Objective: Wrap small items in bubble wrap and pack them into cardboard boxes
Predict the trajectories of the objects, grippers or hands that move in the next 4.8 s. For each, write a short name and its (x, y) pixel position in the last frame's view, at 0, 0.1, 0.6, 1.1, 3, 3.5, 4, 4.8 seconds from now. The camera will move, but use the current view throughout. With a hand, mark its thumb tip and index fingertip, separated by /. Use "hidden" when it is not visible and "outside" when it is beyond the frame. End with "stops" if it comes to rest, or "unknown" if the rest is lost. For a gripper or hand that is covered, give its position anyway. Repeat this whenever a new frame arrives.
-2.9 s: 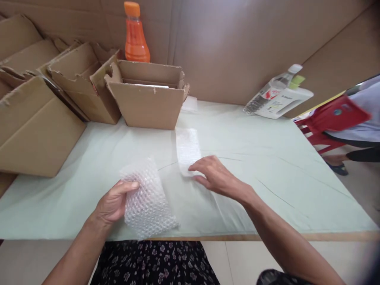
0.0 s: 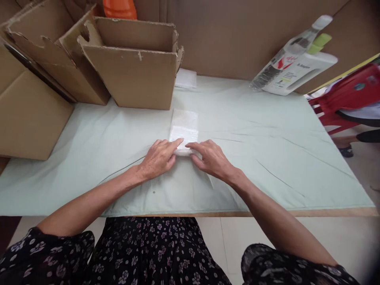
open cardboard box with white carton: (134, 68) (134, 68) (134, 68) (134, 68) (126, 116) (129, 117) (135, 118) (77, 120)
short bubble wrap sheet: (184, 141) (185, 153) (180, 150) (179, 154) (185, 97) (185, 121) (179, 117) (179, 117)
long bubble wrap sheet: (185, 131) (185, 140) (182, 139) (179, 152) (185, 97) (185, 121) (179, 117) (179, 117)
left hand: (171, 157)/(182, 141) (173, 159)/(181, 144) (174, 157)/(178, 143) (169, 158)/(170, 144) (119, 133)/(128, 144) (118, 140)/(131, 145) (81, 157)/(56, 131) (88, 177)/(60, 162)
right hand: (193, 155)/(185, 149) (194, 160)/(186, 152) (189, 159)/(181, 155) (185, 169)/(180, 161) (190, 71)/(205, 79) (178, 113)/(179, 117) (212, 113)/(208, 108) (117, 111)/(118, 100)

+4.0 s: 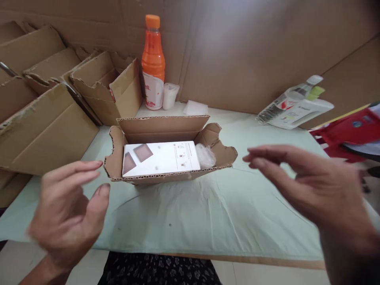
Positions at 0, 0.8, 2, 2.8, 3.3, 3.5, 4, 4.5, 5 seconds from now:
open cardboard box with white carton: (167, 155) (107, 147) (70, 140) stops
left hand: (114, 189)/(107, 168) (108, 205)/(84, 187) (105, 199)/(89, 186) (124, 220)/(130, 211) (124, 220)/(130, 212) (123, 220)/(131, 213) (123, 220)/(131, 212) (124, 220)/(131, 213) (6, 184)/(35, 162)
right hand: (239, 158)/(233, 151) (143, 141)/(143, 130) (138, 205)/(135, 184) (204, 163)/(209, 155) (250, 187)/(253, 180) (252, 190)/(257, 182) (252, 189)/(256, 181) (254, 189)/(256, 179) (249, 199)/(252, 186)

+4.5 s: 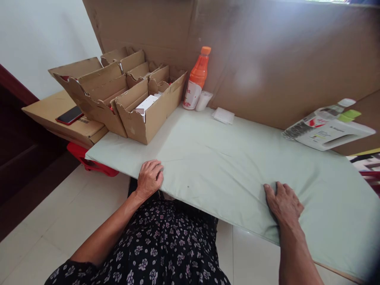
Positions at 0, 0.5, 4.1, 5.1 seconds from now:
short bubble wrap sheet: (160, 95) (160, 95) (202, 119) (201, 124)
white wrap sheet: hidden hidden (144, 41) (225, 106)
left hand: (160, 171)/(165, 169) (149, 109)/(154, 106) (158, 45)/(153, 44) (137, 95)/(137, 99)
right hand: (268, 184)/(273, 180) (262, 189)/(268, 185) (209, 113)/(211, 108) (210, 122)/(214, 117)

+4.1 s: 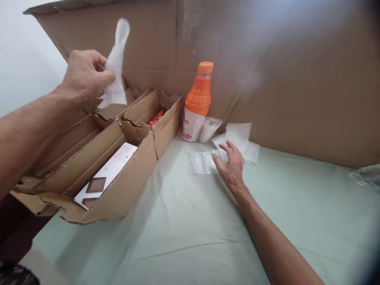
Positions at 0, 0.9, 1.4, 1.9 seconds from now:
white wrap sheet: (116, 67) (239, 139) stops
left hand: (119, 75)/(116, 73) (100, 145)/(106, 146) unknown
right hand: (214, 154)/(218, 145) (219, 160)/(224, 151) (222, 162)/(227, 153) (224, 160)/(226, 153)

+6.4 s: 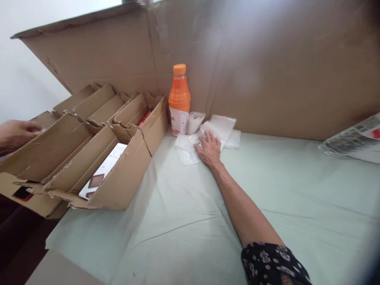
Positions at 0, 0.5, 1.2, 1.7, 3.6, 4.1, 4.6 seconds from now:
open cardboard box with white carton: (104, 173) (104, 173) (104, 173) (112, 173) hidden hidden (167, 175)
curled bubble wrap strip: hidden (201, 129) (202, 151) (199, 146) (244, 146) (279, 159) (279, 159)
right hand: (196, 144)/(198, 138) (215, 154)/(214, 143) (217, 159)/(218, 148) (217, 159)/(217, 148) (259, 153)/(254, 149) (202, 162)/(198, 160) (223, 194)/(213, 171)

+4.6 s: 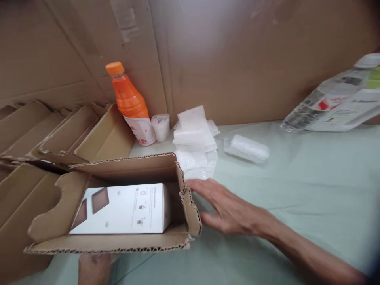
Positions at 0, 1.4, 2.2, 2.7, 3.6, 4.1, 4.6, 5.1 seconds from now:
open cardboard box with white carton: (119, 209) (135, 145) (136, 143) (132, 150) stops
curled bubble wrap strip: (247, 149) (247, 149) (247, 149) (246, 153) (207, 226) outside outside (148, 253)
right hand: (196, 207)/(180, 181) (186, 149)/(176, 145) (177, 163)/(171, 154) (257, 157)/(250, 155) unknown

